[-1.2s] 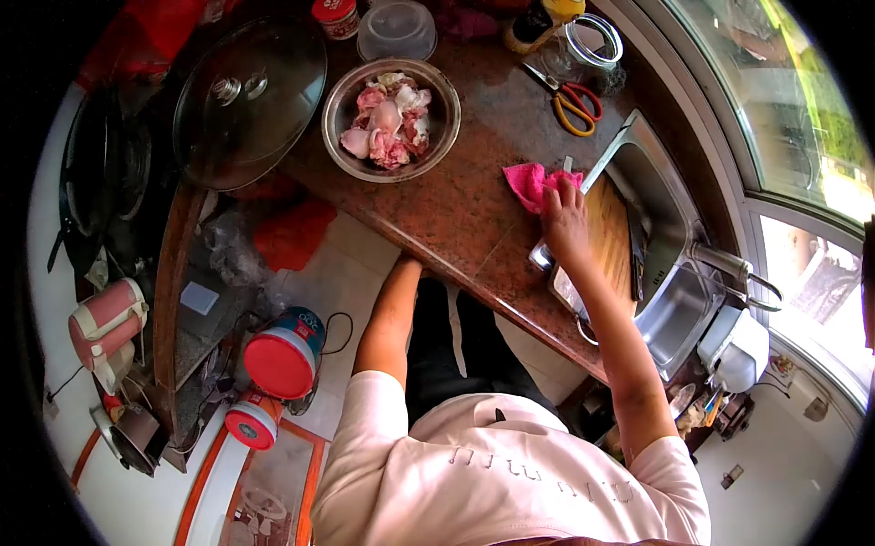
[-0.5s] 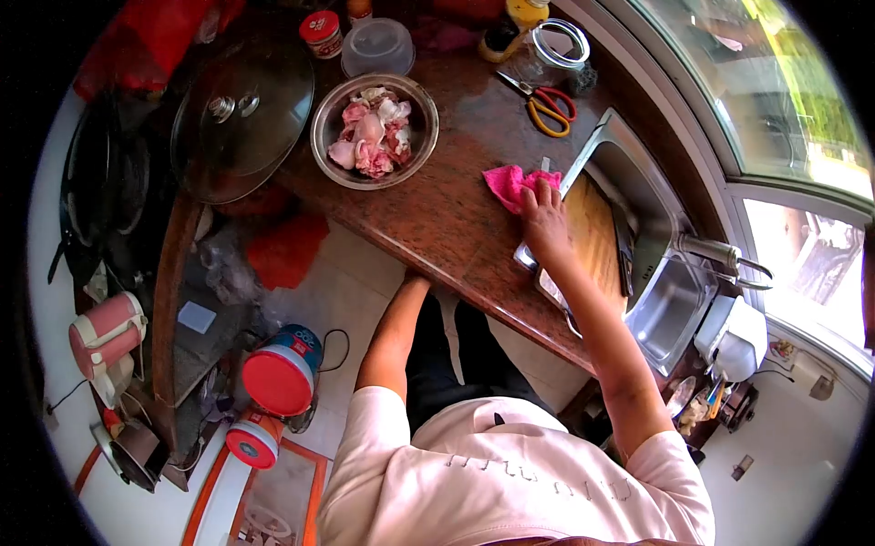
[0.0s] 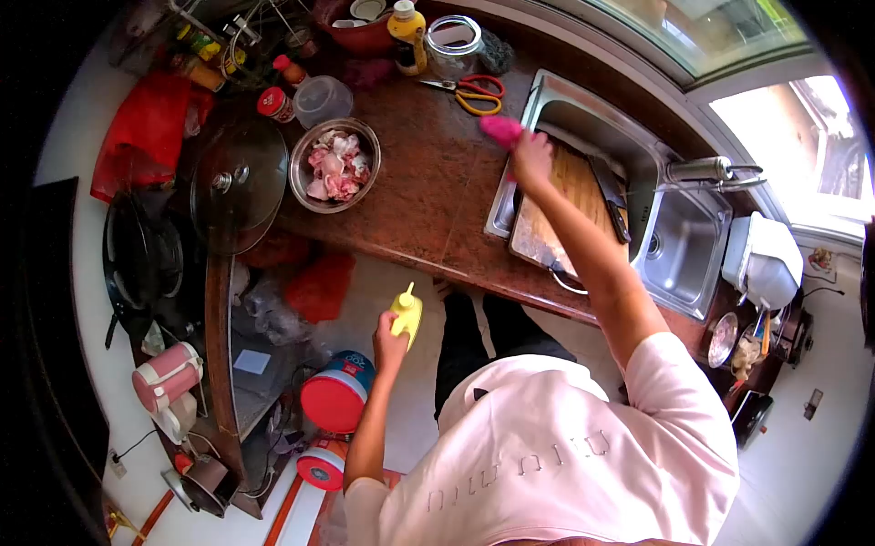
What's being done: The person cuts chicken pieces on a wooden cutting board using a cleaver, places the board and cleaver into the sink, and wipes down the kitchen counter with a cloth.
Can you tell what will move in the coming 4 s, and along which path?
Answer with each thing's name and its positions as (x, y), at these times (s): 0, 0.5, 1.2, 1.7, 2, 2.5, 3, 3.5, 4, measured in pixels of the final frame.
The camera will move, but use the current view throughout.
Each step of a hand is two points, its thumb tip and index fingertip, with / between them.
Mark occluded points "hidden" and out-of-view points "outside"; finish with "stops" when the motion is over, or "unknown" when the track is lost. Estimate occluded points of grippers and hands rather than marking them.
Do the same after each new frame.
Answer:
pink cloth: (502, 131) (526, 186) (546, 224) (537, 205) (532, 200) (567, 216) (598, 260) (613, 297) (614, 308)
yellow dish soap pump bottle: (406, 315) (409, 336) (495, 243) (479, 232) (475, 233) (489, 240) (412, 337) hidden hidden
left hand: (402, 331)/(395, 316) (404, 357)/(393, 338) (488, 253)/(478, 239) (496, 179)/(483, 172) (491, 180)/(477, 176) (498, 246)/(471, 232) (417, 344)/(396, 331) (417, 264)/(412, 264) (423, 236)/(420, 236)
right hand: (520, 145)/(525, 135) (543, 187)/(540, 181) (562, 206)/(544, 194) (554, 189)/(534, 177) (547, 178)/(523, 170) (596, 198)/(564, 189) (619, 250)/(600, 234) (636, 291)/(620, 273) (637, 299)/(628, 297)

